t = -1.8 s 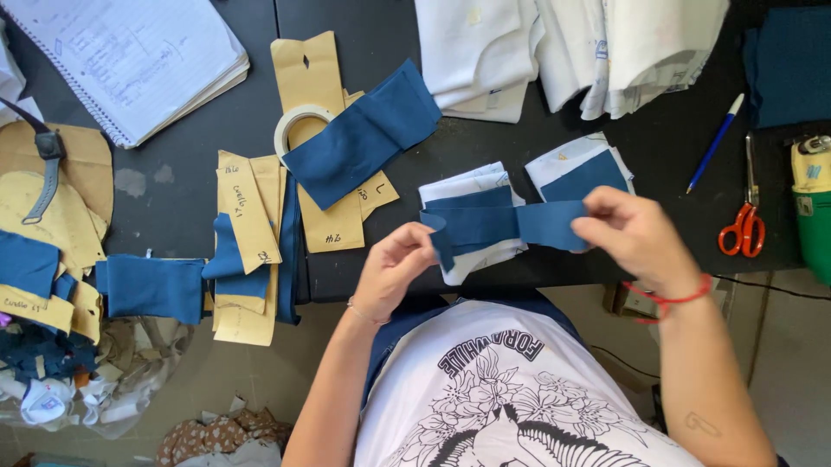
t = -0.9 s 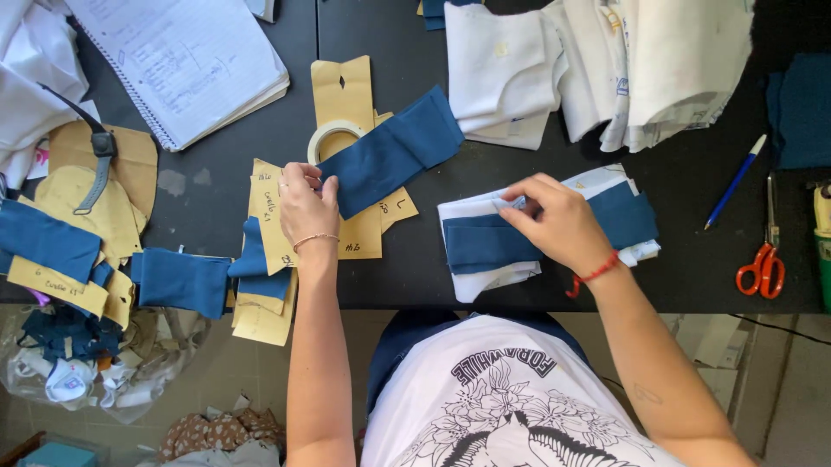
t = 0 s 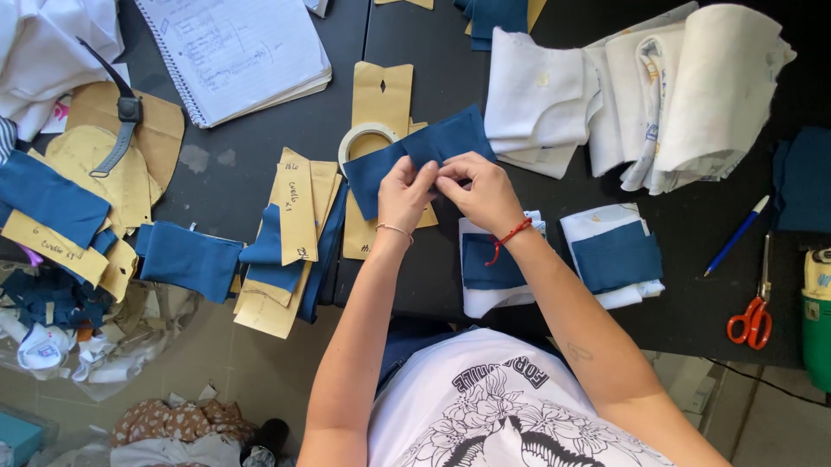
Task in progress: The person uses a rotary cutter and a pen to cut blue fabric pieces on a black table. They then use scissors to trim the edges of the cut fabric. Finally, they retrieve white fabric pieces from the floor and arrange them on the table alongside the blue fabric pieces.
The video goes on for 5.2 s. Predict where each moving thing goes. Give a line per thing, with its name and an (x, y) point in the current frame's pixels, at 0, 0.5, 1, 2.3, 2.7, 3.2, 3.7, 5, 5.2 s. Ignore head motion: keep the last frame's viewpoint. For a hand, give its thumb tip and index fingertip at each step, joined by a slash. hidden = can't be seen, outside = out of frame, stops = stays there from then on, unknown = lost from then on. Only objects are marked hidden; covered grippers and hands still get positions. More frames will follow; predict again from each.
white printed fabric bundle: (501, 270) (501, 270) (501, 270) (501, 270) (501, 270) (493, 267) (471, 275) (474, 265) (466, 263)
wide blue fabric band: (415, 156) (315, 215) (306, 217) (659, 253) (629, 247) (736, 276) (646, 258) (706, 274) (632, 296)
left hand: (429, 166)/(425, 171) (213, 269)/(190, 248) (207, 251)/(187, 228) (496, 261)/(483, 264) (564, 241)/(575, 222) (453, 261)/(456, 270) (457, 264)/(432, 261) (462, 270)/(456, 271) (421, 265)/(413, 266)
right hand: (440, 174)/(439, 174) (396, 184)/(403, 184) (415, 177)/(422, 177) (691, 284)/(696, 295) (646, 255)/(680, 253) (747, 286)/(777, 276) (709, 273)/(743, 252) (727, 288)/(763, 269) (646, 304)/(667, 276)

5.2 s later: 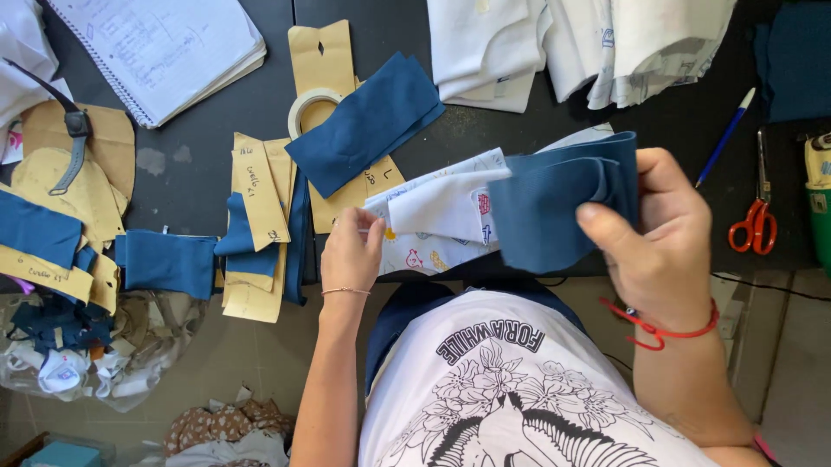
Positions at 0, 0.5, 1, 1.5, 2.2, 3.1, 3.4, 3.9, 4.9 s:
white printed fabric bundle: (435, 218) (433, 230) (477, 217) (491, 214) (477, 221) (439, 239) (459, 231) (455, 225) (455, 225)
wide blue fabric band: (566, 202) (435, 215) (495, 182) (517, 157) (484, 168) (461, 229) (478, 197) hidden hidden
wide blue fabric band: (365, 123) (365, 123) (365, 123) (365, 123) (365, 123) (365, 123) (365, 123) (378, 111) (635, 198)
left hand: (382, 224)/(375, 228) (344, 242)/(339, 236) (493, 239)/(479, 228) (486, 187)/(471, 155) (454, 205)/(444, 190) (393, 250)/(399, 246) (448, 217)/(428, 212) (375, 133)/(360, 118) (618, 213)/(617, 156)
right hand: (588, 210)/(607, 177) (512, 216)/(529, 182) (492, 244)/(491, 230) (517, 205)/(531, 189) (522, 182)/(520, 169) (444, 261)/(437, 244) (481, 220)/(483, 183) (476, 217)/(473, 178) (693, 163)/(712, 155)

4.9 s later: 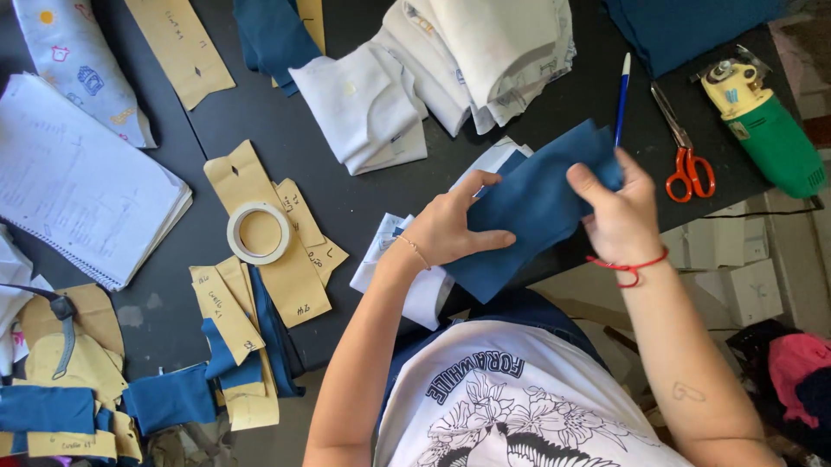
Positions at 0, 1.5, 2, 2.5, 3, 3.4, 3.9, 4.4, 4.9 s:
white printed fabric bundle: (405, 275) (405, 275) (405, 275) (405, 275) (405, 275) (405, 275) (400, 252) (604, 207) (604, 208)
white printed fabric bundle with yellow mark: (493, 163) (527, 206) (485, 207) (527, 205) (526, 219) (406, 281) (436, 262) (655, 188) (648, 192)
wide blue fabric band: (535, 208) (696, 151) (532, 212) (574, 185) (563, 179) (439, 246) hidden hidden hidden
left hand: (509, 236)/(495, 183) (490, 223)/(510, 202) (451, 260)/(450, 258) (536, 172)/(523, 154) (537, 185)/(497, 166) (299, 309)/(298, 303) (429, 273)/(406, 256) (615, 254)/(594, 231) (434, 228)/(432, 212)
right hand: (563, 165)/(578, 151) (716, 155)/(726, 139) (479, 273)/(479, 239) (571, 208)/(563, 214) (532, 206)/(545, 197) (426, 276)/(440, 248) (433, 266)/(457, 222) (668, 198)/(710, 183) (627, 150)/(663, 103)

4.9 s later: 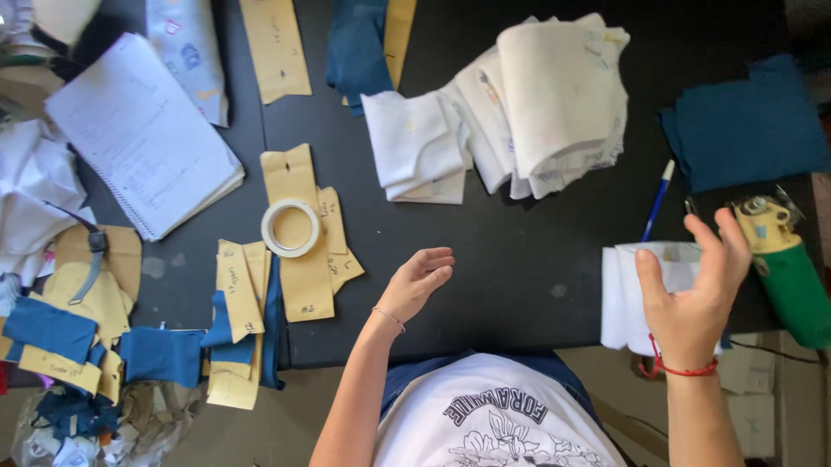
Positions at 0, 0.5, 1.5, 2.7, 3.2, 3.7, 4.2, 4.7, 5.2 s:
small blue fabric rectangle: hidden hidden (385, 201) (412, 233) (402, 253) (396, 261) (405, 253) (395, 211) (431, 236)
small blue fabric rectangle: hidden hidden hidden (364, 172) (378, 244) (372, 258) (387, 257) (309, 153) (263, 114)
left hand: (450, 268)/(452, 253) (337, 134)/(346, 127) (374, 151)/(367, 139) (354, 176)/(348, 176) (379, 255)/(369, 208) (389, 275)/(368, 218) (394, 272)/(388, 222) (286, 159)/(288, 143) (341, 82)/(355, 67)
right hand: (644, 252)/(686, 222) (392, 227)/(392, 211) (389, 182)/(387, 172) (423, 228)/(420, 224) (409, 240)/(413, 232) (409, 244)/(413, 241) (400, 251)/(384, 249) (406, 227)/(403, 227) (431, 279)/(430, 258)

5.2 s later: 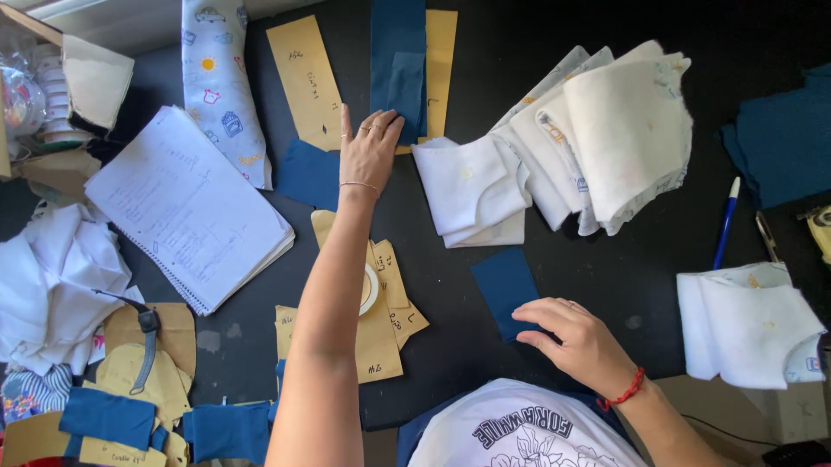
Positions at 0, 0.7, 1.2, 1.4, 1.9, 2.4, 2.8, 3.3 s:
narrow blue fabric strip: (406, 97) (454, 228) (497, 301) (527, 318) (528, 303) (450, 308) (458, 300) (505, 271)
narrow blue fabric strip: hidden hidden hidden (438, 312) (432, 300) (337, 315) (283, 168) (316, 168)
left hand: (386, 137)/(399, 121) (465, 242)/(460, 237) (480, 317)/(478, 310) (421, 321)/(420, 316) (495, 309)/(474, 304) (311, 328)/(302, 332) (284, 191)/(267, 185) (405, 126)/(401, 121)
right hand: (519, 342)/(515, 320) (494, 290)/(493, 266) (509, 314)/(517, 315) (587, 318)/(584, 316) (583, 317)/(576, 315) (481, 310)/(481, 301) (498, 300)/(505, 293) (525, 279)/(518, 273)

